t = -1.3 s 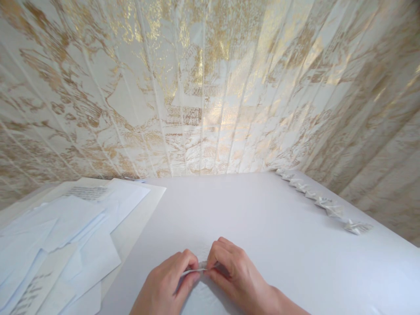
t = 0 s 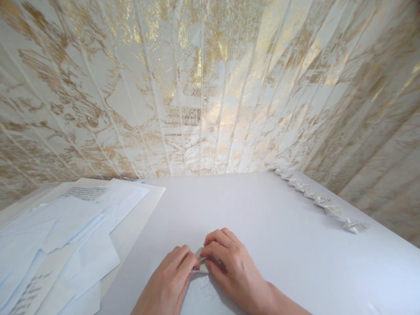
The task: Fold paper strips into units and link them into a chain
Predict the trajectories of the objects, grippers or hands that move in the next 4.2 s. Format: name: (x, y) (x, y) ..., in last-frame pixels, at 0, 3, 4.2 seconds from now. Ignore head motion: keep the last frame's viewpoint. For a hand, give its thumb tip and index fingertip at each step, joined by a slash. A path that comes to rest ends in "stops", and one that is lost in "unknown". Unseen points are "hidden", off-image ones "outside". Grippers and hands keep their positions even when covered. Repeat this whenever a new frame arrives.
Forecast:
small folded paper unit: (202, 262) hidden (357, 229)
right hand: (212, 258)/(201, 263) (366, 232)/(361, 233) (336, 220)/(327, 220)

